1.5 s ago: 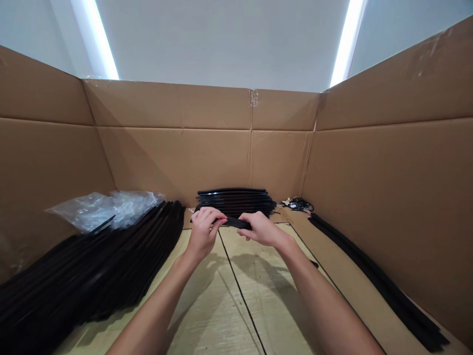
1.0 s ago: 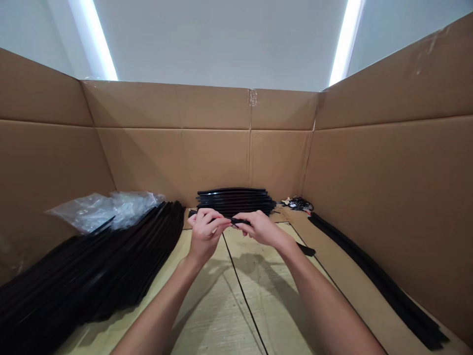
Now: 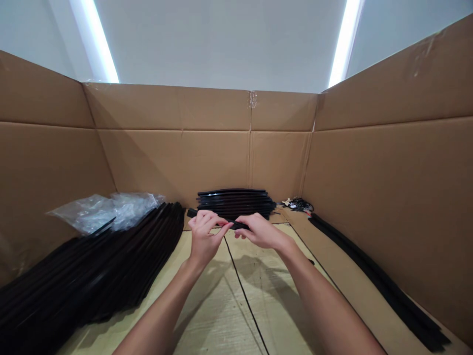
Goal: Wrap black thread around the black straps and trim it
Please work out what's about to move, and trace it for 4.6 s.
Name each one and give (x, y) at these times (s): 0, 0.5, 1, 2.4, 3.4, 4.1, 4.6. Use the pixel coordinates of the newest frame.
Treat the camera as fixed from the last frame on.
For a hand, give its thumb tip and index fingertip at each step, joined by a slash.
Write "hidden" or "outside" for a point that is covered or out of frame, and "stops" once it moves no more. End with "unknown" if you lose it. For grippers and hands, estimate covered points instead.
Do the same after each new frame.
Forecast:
black thread: (243, 292) (243, 293) (246, 295) (244, 294) (217, 291) (211, 288) (264, 286)
left hand: (231, 222)/(227, 227) (230, 221)/(226, 227) (229, 222)/(228, 225) (229, 223)/(228, 226) (200, 214)/(202, 212) (193, 214)/(197, 214) (231, 225)/(230, 219)
right hand: (235, 232)/(232, 234) (231, 226)/(233, 232) (234, 225)/(233, 232) (230, 227)/(231, 232) (236, 228)/(240, 236) (235, 224)/(237, 232) (235, 219)/(239, 231)

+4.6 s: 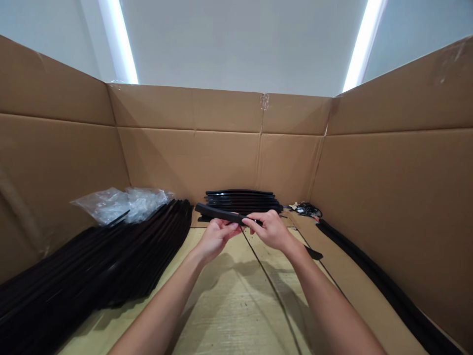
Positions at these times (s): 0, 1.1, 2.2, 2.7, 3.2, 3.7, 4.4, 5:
long black strap: (260, 223) (264, 224) (259, 236) (257, 233) (257, 228) (250, 223) (244, 225) (250, 230)
black thread: (271, 288) (247, 297) (244, 311) (241, 312) (217, 306) (233, 297) (253, 293) (250, 291)
left hand: (240, 225)/(239, 219) (241, 226)/(246, 230) (230, 223)/(233, 229) (229, 226)/(231, 228) (212, 219)/(209, 219) (235, 236)/(236, 222) (237, 225)/(240, 223) (235, 220)/(237, 226)
right hand: (244, 219)/(247, 232) (245, 218)/(246, 221) (235, 237)/(239, 236) (233, 236)/(232, 226) (239, 229)/(238, 225) (241, 224)/(238, 219) (241, 229)/(243, 224) (248, 239)/(251, 238)

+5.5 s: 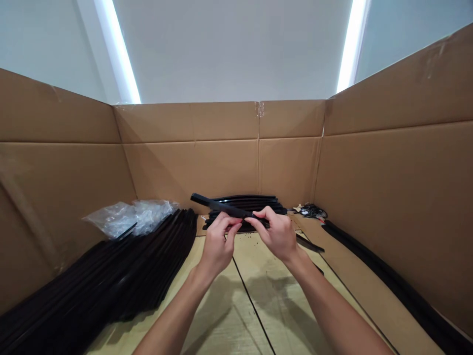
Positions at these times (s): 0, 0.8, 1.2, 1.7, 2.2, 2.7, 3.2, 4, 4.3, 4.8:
long black strap: (260, 219) (275, 241) (274, 242) (269, 242) (266, 241) (260, 231) (250, 227) (251, 229) (255, 233) (254, 240)
black thread: (251, 301) (260, 326) (261, 327) (253, 324) (245, 323) (228, 319) (264, 307) (253, 300) (254, 300) (258, 302)
left hand: (239, 223)/(243, 227) (247, 238)/(249, 237) (245, 237)/(249, 237) (242, 236)/(240, 236) (237, 239)/(234, 238) (224, 238)/(224, 235) (249, 231)/(248, 227) (238, 225)/(240, 221) (236, 228)/(240, 223) (235, 239)/(234, 229)
right hand: (249, 217)/(254, 217) (249, 239)/(255, 243) (247, 244)/(254, 247) (245, 247)/(246, 242) (242, 245)/(238, 241) (248, 232)/(247, 229) (245, 225)/(247, 221) (240, 226)/(242, 214) (241, 233)/(241, 216) (240, 245)/(237, 227)

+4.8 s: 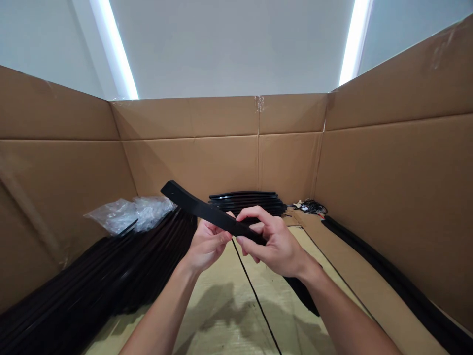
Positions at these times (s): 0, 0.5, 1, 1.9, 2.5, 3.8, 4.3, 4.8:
long black strap: (253, 236) (255, 236) (256, 236) (258, 240) (256, 225) (250, 221) (243, 222) (246, 222)
black thread: (256, 296) (258, 298) (260, 299) (256, 296) (256, 295) (252, 295) (245, 294) (246, 293)
left hand: (233, 234)/(233, 225) (238, 237)/(235, 227) (241, 240)/(237, 231) (238, 225)/(239, 229) (241, 220)/(241, 222) (244, 221)/(237, 214) (240, 219)/(231, 217) (239, 219)/(233, 218)
right hand: (238, 240)/(236, 223) (240, 241)/(240, 225) (241, 241)/(243, 227) (242, 221)/(237, 215) (246, 212)/(250, 218) (242, 222)/(239, 218) (240, 228)/(232, 215) (237, 229)/(238, 211)

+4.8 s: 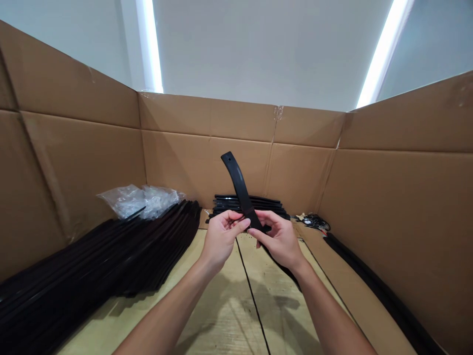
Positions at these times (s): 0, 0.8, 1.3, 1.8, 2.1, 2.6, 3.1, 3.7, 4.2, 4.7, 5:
left hand: (252, 221)/(244, 219) (249, 218)/(240, 217) (251, 222)/(239, 221) (249, 220)/(238, 221) (254, 226)/(243, 218) (250, 220)/(238, 218) (250, 221)/(240, 220) (253, 224)/(242, 218) (248, 223)/(245, 216) (250, 222)/(250, 219) (242, 214)/(230, 227)
right hand: (248, 231)/(249, 214) (248, 228)/(248, 220) (240, 237)/(248, 214) (246, 229)/(253, 227) (246, 226)/(248, 224) (248, 229)/(242, 221) (245, 231)/(251, 225) (242, 227)/(250, 228) (244, 230)/(249, 214) (243, 230)/(245, 210) (241, 231)/(248, 218)

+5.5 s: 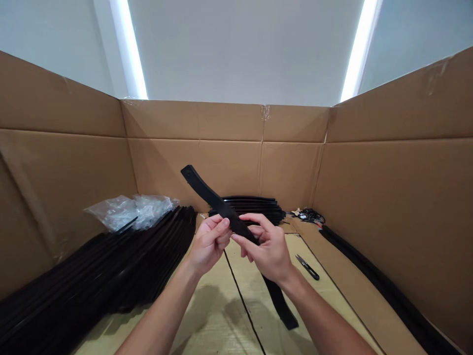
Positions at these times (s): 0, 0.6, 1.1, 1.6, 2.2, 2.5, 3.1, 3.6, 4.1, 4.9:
long black strap: (248, 237) (252, 244) (253, 242) (253, 234) (243, 227) (244, 229) (242, 230) (241, 232) (240, 224) (241, 231)
black thread: (243, 300) (246, 300) (245, 301) (242, 289) (239, 283) (237, 279) (232, 275) stops
left hand: (232, 220)/(224, 230) (238, 220)/(230, 229) (239, 219)/(227, 231) (236, 217)/(236, 226) (243, 226)/(232, 226) (244, 227)/(235, 228) (239, 224)/(230, 226) stops
right hand: (235, 236)/(237, 219) (242, 223)/(238, 243) (243, 220)/(239, 235) (247, 216)/(244, 234) (239, 230)/(235, 219) (238, 235)/(235, 229) (240, 225)/(243, 231) (234, 236)/(238, 233) (242, 223)/(241, 225) (237, 225)/(244, 233)

